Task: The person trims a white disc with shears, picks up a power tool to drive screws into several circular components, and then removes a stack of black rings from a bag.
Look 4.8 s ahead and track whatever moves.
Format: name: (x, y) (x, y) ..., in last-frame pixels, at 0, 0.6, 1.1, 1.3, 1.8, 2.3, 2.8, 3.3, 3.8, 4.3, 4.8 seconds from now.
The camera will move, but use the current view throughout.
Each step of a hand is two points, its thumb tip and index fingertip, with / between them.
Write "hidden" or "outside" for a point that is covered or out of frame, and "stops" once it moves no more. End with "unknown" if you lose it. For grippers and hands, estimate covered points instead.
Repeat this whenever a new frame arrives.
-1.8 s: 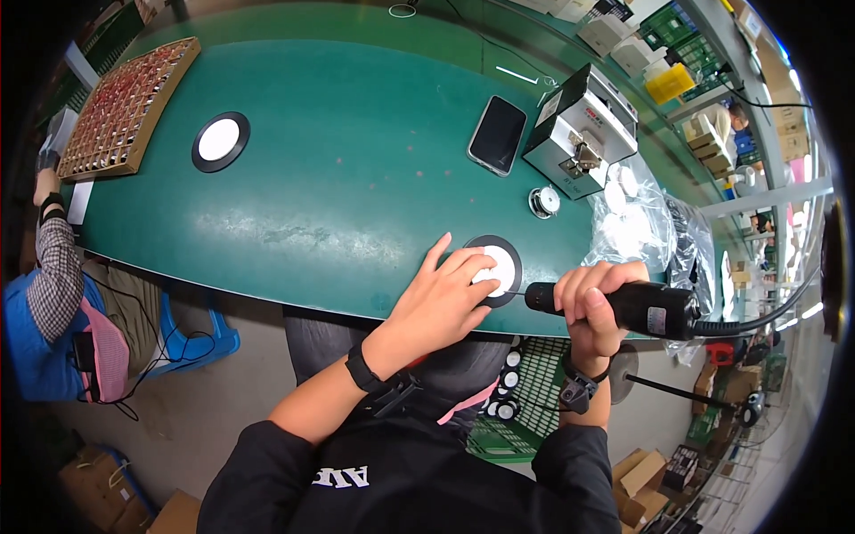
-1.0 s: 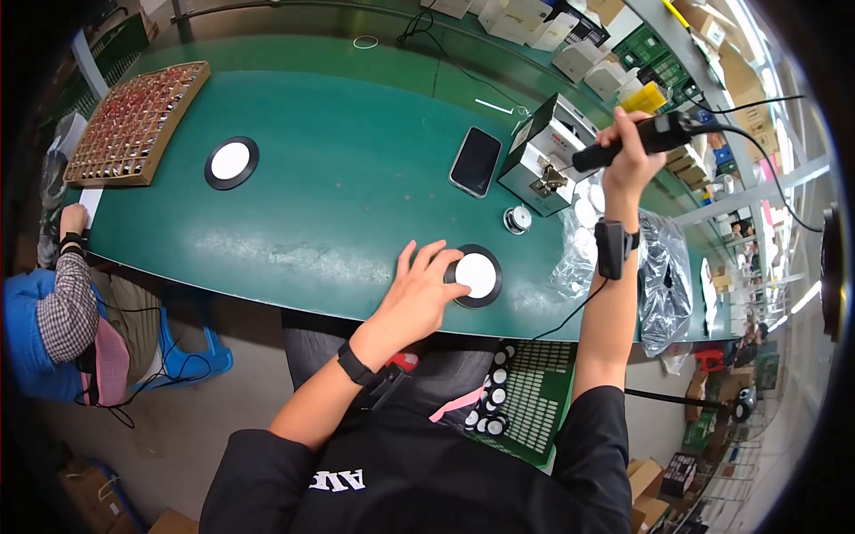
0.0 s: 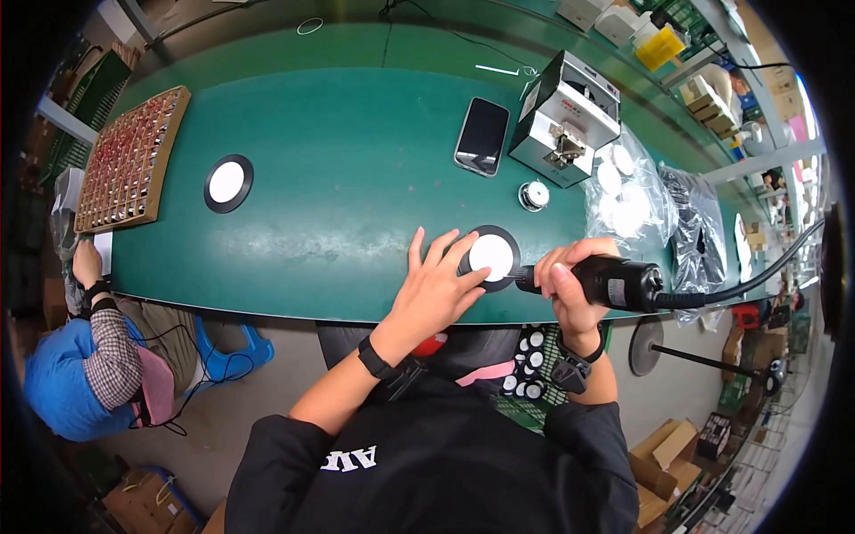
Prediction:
black electric screwdriver: (592, 282) (590, 266) (566, 254) (577, 273) (636, 112) (617, 261) (599, 247) (611, 221) (640, 116) (616, 242) (595, 247)
white disc with black rim: (489, 258) (492, 254) (489, 250) (490, 253) (488, 249) (494, 257) (492, 255) (500, 240) (497, 252) stops
left hand: (477, 295)/(487, 273) (506, 295)/(513, 270) (492, 288)/(495, 269) (495, 289)/(498, 269) (491, 284)/(500, 264) (496, 293)/(507, 267) (497, 296)/(506, 266) (499, 279)/(505, 257) (480, 286)/(491, 268) stops
right hand: (551, 266)/(574, 254) (552, 243)/(571, 242) (531, 236)/(555, 223) (546, 246)/(569, 241) (618, 80)/(632, 83) (586, 244)/(605, 231) (554, 246)/(574, 231) (572, 208)/(588, 198) (617, 93)/(628, 92) (580, 225)/(595, 211) (555, 234)/(572, 230)

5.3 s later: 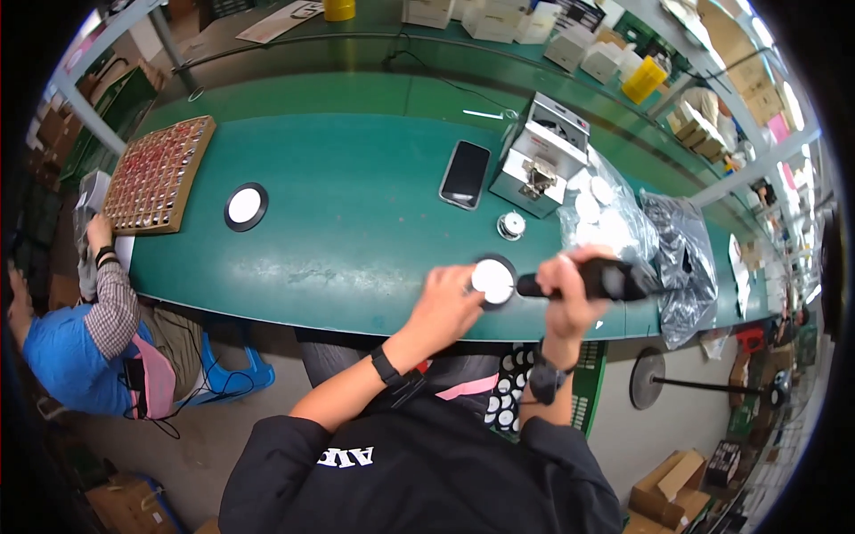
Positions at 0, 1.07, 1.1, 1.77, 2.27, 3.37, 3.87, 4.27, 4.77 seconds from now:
black electric screwdriver: (588, 282) (602, 177) (608, 197) (550, 275) (557, 275) (616, 178) (583, 243) (564, 272) (560, 258)
white disc with black rim: (492, 282) (468, 269) (471, 270) stops
left hand: (480, 321)/(490, 301) (459, 302)/(466, 285) (461, 302)/(467, 285) (463, 304)/(469, 287) (464, 303)/(469, 288) (466, 304)/(475, 287) (464, 304)/(476, 289) (464, 306)/(475, 290) (488, 302)/(493, 283)
right hand: (570, 265)/(583, 259) (585, 147)/(597, 148) (586, 168)/(598, 166) (515, 262)/(538, 252) (521, 259)/(545, 244) (596, 149)/(602, 152) (569, 217)/(581, 208) (539, 252)/(554, 243) (537, 242)/(549, 235)

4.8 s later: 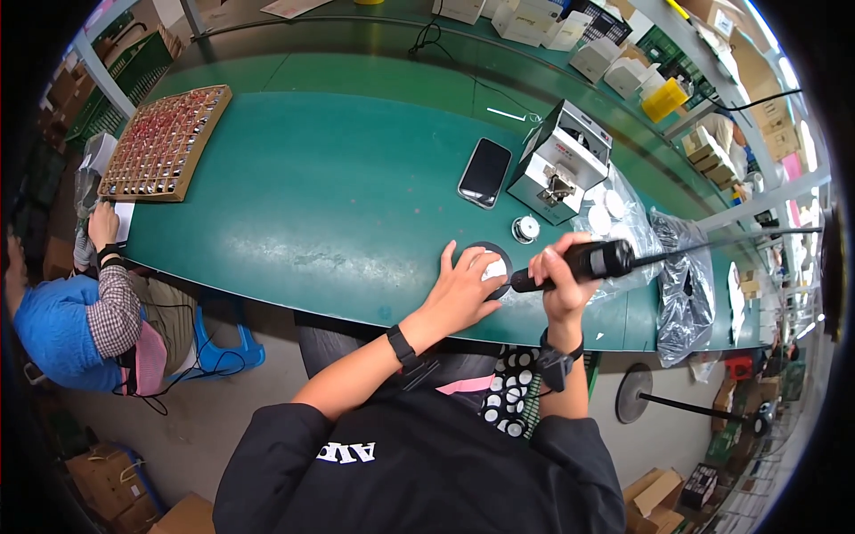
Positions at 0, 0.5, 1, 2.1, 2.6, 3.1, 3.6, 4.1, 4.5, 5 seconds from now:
black electric screwdriver: (574, 266) (620, 155) (585, 279) (589, 274) (575, 264) (645, 191) (629, 237) (596, 277) (586, 274) (586, 266)
white disc with black rim: (484, 271) (486, 268) (487, 268) (485, 269) (488, 269) (487, 271) (500, 278) stops
left hand: (494, 302)/(501, 283) (468, 295)/(484, 285) (479, 304)/(488, 284) (478, 304)/(488, 285) (494, 304)/(502, 278) (489, 302)/(504, 280) (481, 303)/(496, 296) stops
right hand: (554, 248)/(565, 242) (601, 132)/(609, 137) (556, 253)/(569, 245) (562, 253)/(575, 243) (542, 246)/(556, 244) (631, 164)/(636, 164) (615, 212)/(621, 202) (573, 260)/(585, 251) (554, 259)/(571, 256) (567, 249)/(577, 249)

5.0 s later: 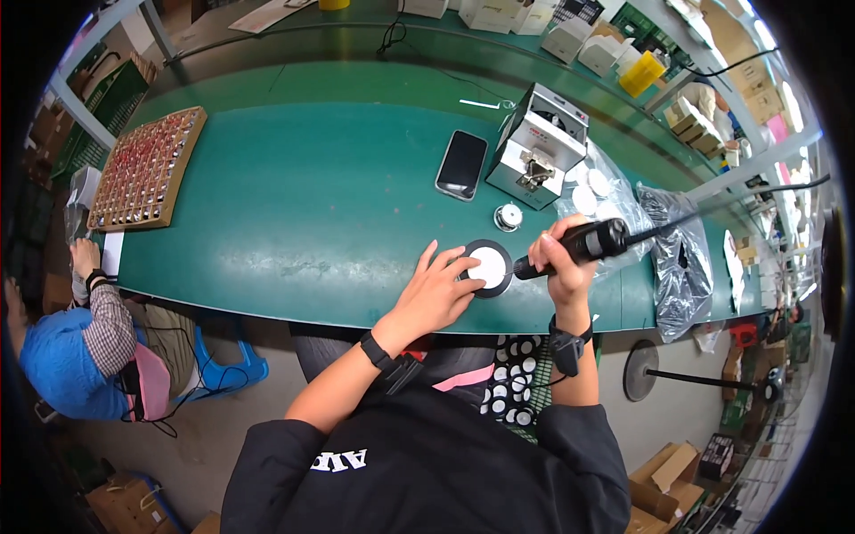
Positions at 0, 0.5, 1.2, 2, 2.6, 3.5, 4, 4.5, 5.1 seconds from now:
black electric screwdriver: (572, 248) (591, 204) (613, 237) stops
white disc with black rim: (484, 268) (469, 296) (522, 380) hidden hidden hidden hidden hidden hidden
stack of black rings: hidden hidden hidden hidden hidden (673, 257) (690, 276) (682, 279) (529, 284)
left hand: (469, 297)/(482, 285) (443, 336)/(458, 314) (481, 362)/(481, 354) (446, 310)/(442, 311) (460, 318)/(454, 311) (471, 318)/(464, 309) (461, 313)/(454, 310) (460, 315)/(457, 310) (522, 285)/(516, 245)
right hand: (548, 233)/(559, 232) (581, 194)/(590, 190) (526, 387)/(532, 378) (674, 242)/(692, 252) (688, 202)/(701, 243) (687, 233)/(697, 257) (692, 268)/(698, 292) (691, 298)/(691, 300) (548, 299)/(568, 274)

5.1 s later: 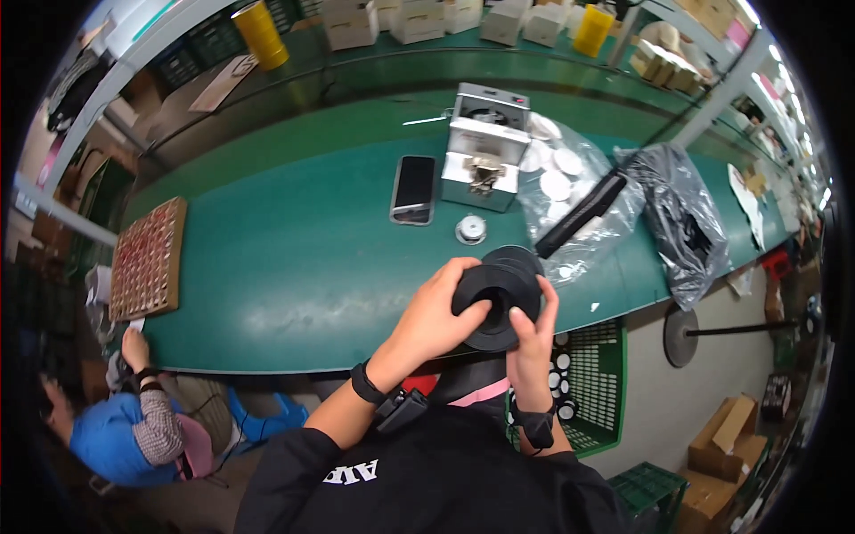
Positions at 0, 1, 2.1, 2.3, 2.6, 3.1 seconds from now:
stack of black rings: (498, 299) (401, 287) (340, 295) (357, 295) (340, 285) (326, 283)
flat black ring: hidden hidden (433, 247) (415, 250) (356, 245) (330, 239)
left hand: (489, 302)/(475, 262) (360, 289)/(352, 279) (326, 300)/(320, 286) (337, 290)/(331, 278) (330, 278)/(321, 267) (315, 282)/(307, 273)
right hand: (519, 311)/(545, 275) (447, 283)/(450, 245) (435, 289)/(447, 259) (399, 287)/(410, 242) (372, 236)/(366, 218) (367, 273)/(356, 248)

